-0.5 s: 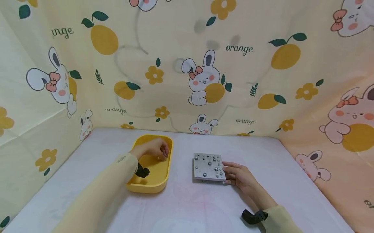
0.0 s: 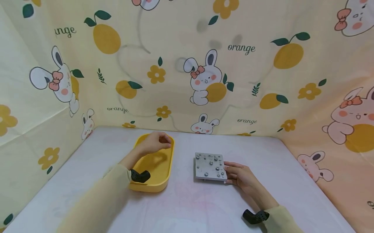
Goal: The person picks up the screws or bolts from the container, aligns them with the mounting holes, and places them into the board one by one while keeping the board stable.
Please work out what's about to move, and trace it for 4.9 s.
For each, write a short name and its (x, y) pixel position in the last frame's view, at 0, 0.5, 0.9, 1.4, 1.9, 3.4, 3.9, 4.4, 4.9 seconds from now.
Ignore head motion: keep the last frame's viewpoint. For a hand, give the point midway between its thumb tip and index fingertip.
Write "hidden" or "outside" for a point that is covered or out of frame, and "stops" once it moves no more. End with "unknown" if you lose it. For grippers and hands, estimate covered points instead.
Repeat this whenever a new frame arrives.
small metal screw: (171, 145) (196, 145) (206, 153) (205, 156) stops
left hand: (175, 145) (201, 144) (210, 151) (210, 152) (209, 153) (212, 150) (191, 124) (164, 138) (166, 146)

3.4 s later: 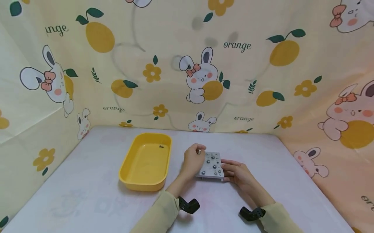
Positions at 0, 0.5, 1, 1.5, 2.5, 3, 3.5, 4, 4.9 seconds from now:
small dark metal screw: (161, 146) (161, 146) (161, 146) (161, 146) (162, 148) (161, 145) (179, 136) (213, 153) (221, 160)
left hand: (208, 148) (187, 123) (161, 137) (163, 145) (165, 149) (164, 143) (183, 131) (216, 149) (224, 157)

